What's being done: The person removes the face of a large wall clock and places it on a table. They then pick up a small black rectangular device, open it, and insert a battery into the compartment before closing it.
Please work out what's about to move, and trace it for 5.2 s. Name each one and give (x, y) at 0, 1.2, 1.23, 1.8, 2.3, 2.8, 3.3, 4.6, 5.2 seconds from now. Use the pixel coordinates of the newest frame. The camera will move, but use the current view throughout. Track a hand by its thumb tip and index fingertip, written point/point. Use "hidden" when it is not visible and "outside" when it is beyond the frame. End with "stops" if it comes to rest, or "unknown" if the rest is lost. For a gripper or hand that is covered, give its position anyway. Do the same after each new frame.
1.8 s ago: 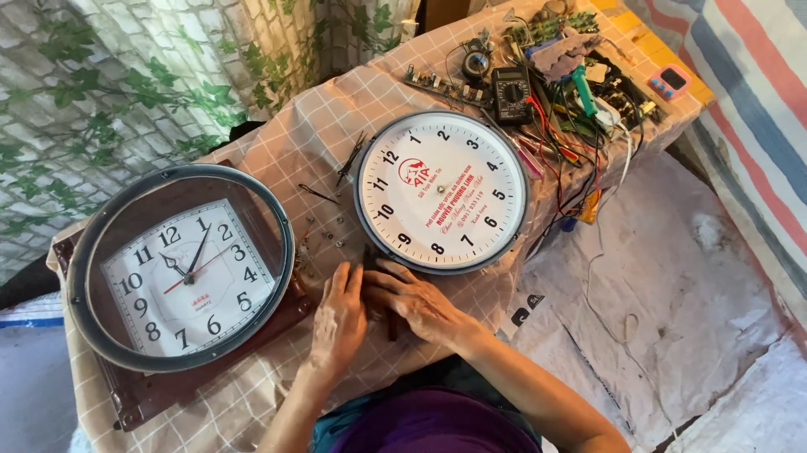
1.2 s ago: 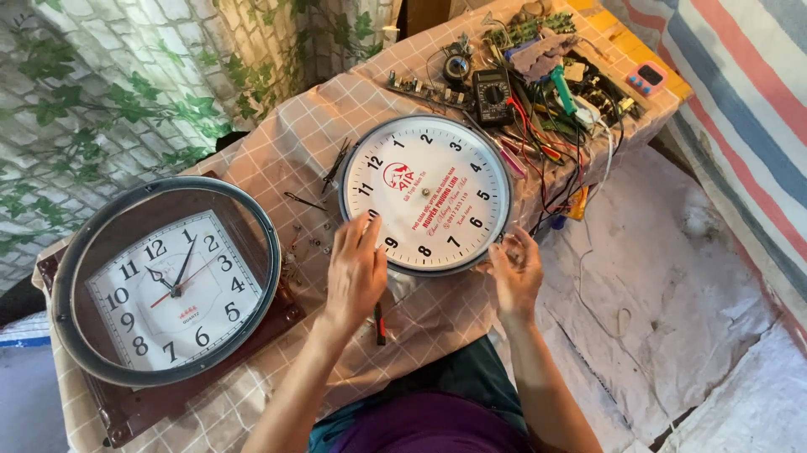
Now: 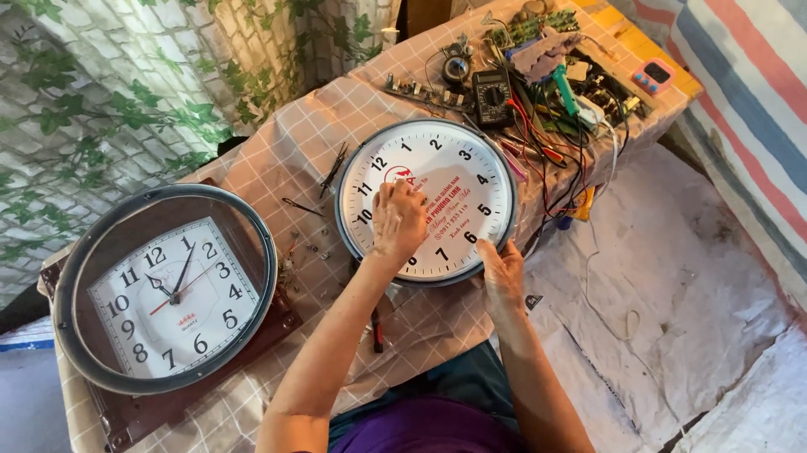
left hand: (422, 209)/(421, 208) (406, 199)/(411, 198) (405, 198)/(411, 197) (409, 196)/(411, 197) (408, 200)/(405, 201) (408, 202)/(407, 199) (406, 201)/(404, 200) (407, 204)/(404, 199) (408, 205)/(406, 207)

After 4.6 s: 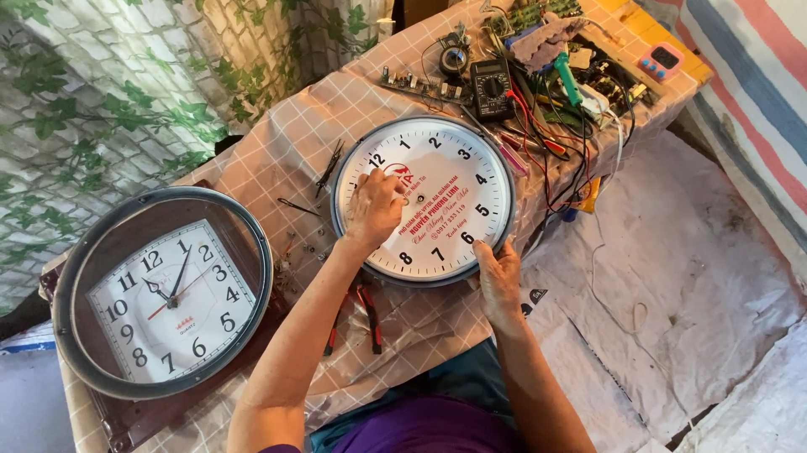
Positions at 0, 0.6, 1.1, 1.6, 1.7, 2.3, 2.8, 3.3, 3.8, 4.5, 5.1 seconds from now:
left hand: (403, 202)/(401, 197) (405, 203)/(403, 205) (406, 203)/(399, 203) (410, 222)/(408, 217) (408, 228)/(407, 212) (408, 218)/(405, 219) (405, 221)/(401, 218) (408, 224)/(399, 223) (324, 227)/(317, 232) (328, 208)/(317, 190) (333, 182)/(325, 186)

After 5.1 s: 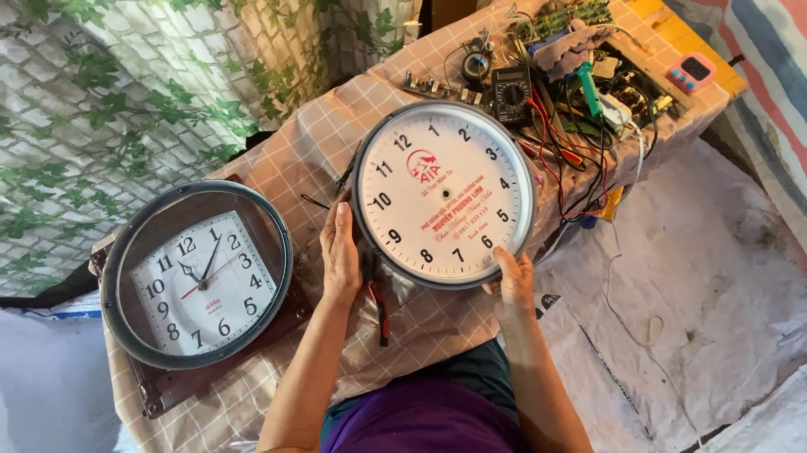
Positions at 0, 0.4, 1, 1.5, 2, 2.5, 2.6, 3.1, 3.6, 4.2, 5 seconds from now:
round white clock face with blue-grey rim: (445, 195) (522, 158) (524, 183) (499, 190) (422, 190) (215, 256) (205, 262) (199, 268) stops
left hand: (349, 187)/(343, 188) (428, 210)/(423, 186) (435, 206)/(433, 204) (416, 218)/(421, 212) (355, 240)/(343, 212) (180, 338)/(148, 323) (169, 343)/(133, 349) (160, 352)/(135, 321) (158, 352)/(135, 339) (324, 270)/(310, 239) (446, 220)/(430, 183)
right hand: (496, 247)/(496, 251) (550, 224)/(548, 235) (559, 253)/(563, 250) (542, 252)/(547, 250) (471, 254)/(474, 255) (379, 284)/(375, 264) (400, 275)/(398, 257) (462, 256)/(463, 246) (464, 266)/(464, 258) (429, 250)/(467, 204) (435, 241)/(475, 198)

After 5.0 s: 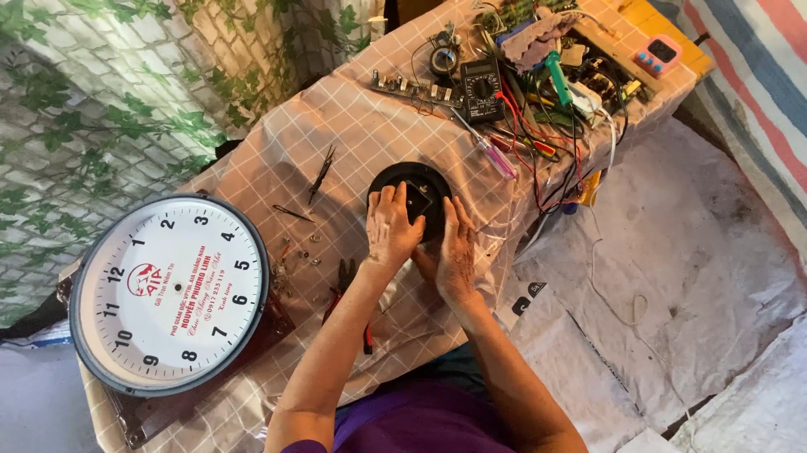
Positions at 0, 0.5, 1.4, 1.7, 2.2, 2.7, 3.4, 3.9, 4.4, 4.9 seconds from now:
round black clock back cover: (411, 201) (400, 192) (199, 258) (196, 270) (192, 276) stops
small black square clock movement: (417, 199) (417, 199) (417, 199) (417, 199) (417, 199) (415, 203) (408, 206) (404, 209) (404, 216) (398, 219)
left hand: (422, 221)/(402, 184) (411, 212)/(390, 176) (217, 262)/(179, 250) (217, 279)/(177, 264) (256, 289)/(259, 281) (419, 220)/(405, 186) (406, 204)/(408, 195) (391, 204)/(399, 200) (402, 232)/(396, 201) (382, 217)/(397, 210)
right hand: (410, 244)/(447, 198) (404, 245)/(450, 198) (409, 247)/(434, 208) (409, 244)/(434, 209) (413, 243)/(437, 208) (418, 243)/(436, 206) (417, 243)/(431, 213) stops

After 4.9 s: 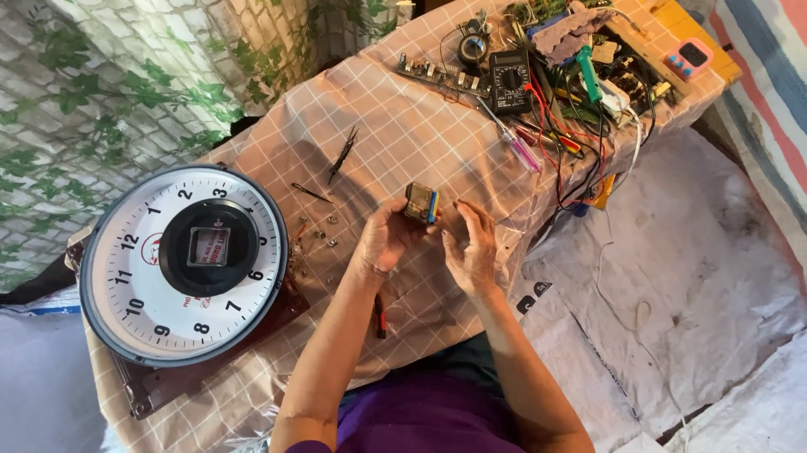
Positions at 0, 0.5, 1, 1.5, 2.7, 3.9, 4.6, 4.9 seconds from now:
small black square clock movement: (421, 204) (412, 210) (422, 202) (401, 213) (421, 194) stops
left hand: (406, 200)/(421, 195) (396, 210)/(415, 188) (393, 200)/(407, 182) (382, 193)/(403, 186) (404, 205)/(406, 186) (415, 209)/(407, 183) (368, 262)/(352, 232) (381, 287)/(355, 253)
right hand: (446, 230)/(457, 204) (419, 239)/(446, 192) (408, 227)/(425, 181) (392, 235)/(399, 188) (444, 185)/(422, 173) (409, 199)/(419, 170) stops

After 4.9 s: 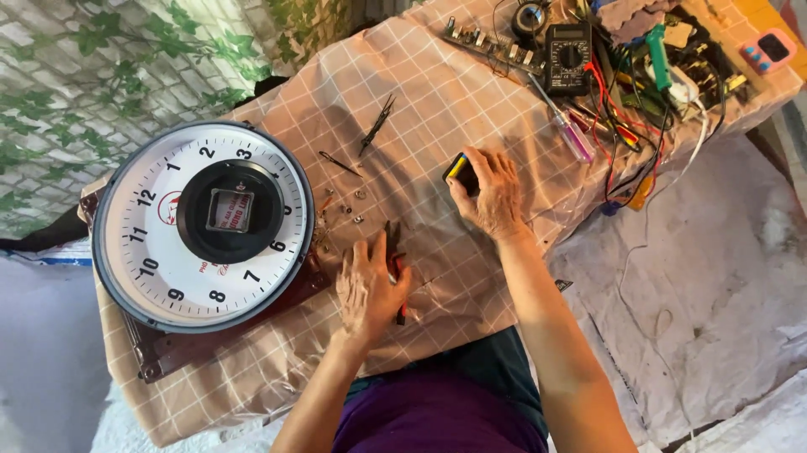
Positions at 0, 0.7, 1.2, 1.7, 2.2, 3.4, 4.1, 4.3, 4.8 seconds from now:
red and black pliers: (391, 266) (401, 264) (427, 195) (554, 156) (539, 146) stops
left hand: (407, 271)/(382, 231) (410, 258)/(396, 224) (430, 198)/(411, 171) (481, 198)/(452, 138) (470, 191)/(455, 153) (520, 266)/(528, 240) (455, 291)/(473, 261) (424, 307)/(404, 250) (412, 323)/(387, 266)
right hand: (447, 178)/(463, 148) (447, 181)/(463, 147) (440, 240)/(447, 198) (549, 181)/(545, 164) (553, 153)/(552, 140) (510, 308)/(503, 289) (525, 248)/(534, 223) (505, 244)/(505, 216) (508, 248)/(509, 222)

